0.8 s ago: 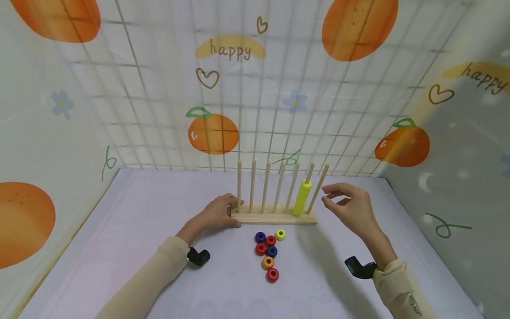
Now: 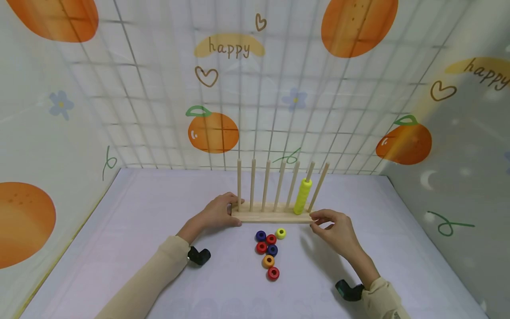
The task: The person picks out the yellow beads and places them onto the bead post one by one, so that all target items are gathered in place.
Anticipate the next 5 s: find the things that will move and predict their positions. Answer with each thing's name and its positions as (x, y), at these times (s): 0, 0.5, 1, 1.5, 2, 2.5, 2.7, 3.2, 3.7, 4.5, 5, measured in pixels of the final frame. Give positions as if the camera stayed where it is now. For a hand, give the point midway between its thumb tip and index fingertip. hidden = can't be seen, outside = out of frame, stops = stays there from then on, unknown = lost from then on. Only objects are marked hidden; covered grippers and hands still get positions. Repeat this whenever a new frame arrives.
yellow bead: (281, 233) (281, 233) (281, 233) (280, 233) (279, 234) (283, 232) (289, 231) (299, 227) (312, 219) (323, 194) (326, 183)
right hand: (309, 220) (301, 229) (290, 231) (279, 231) (276, 235) (280, 233) (284, 232) (296, 227) (308, 219) (320, 195) (323, 183)

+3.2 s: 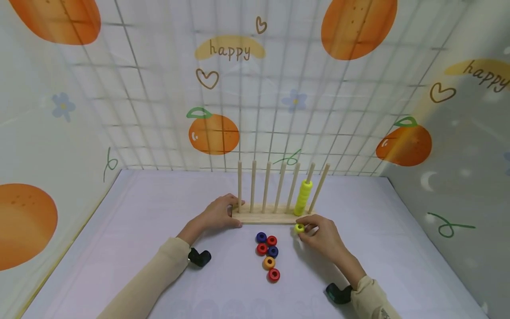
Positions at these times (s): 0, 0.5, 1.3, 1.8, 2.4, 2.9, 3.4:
yellow bead: (300, 228) (312, 221) (323, 195) (326, 184) (324, 171) (318, 163) (313, 162)
right hand: (297, 229) (308, 220) (320, 197) (323, 184) (321, 172) (315, 164) (311, 162)

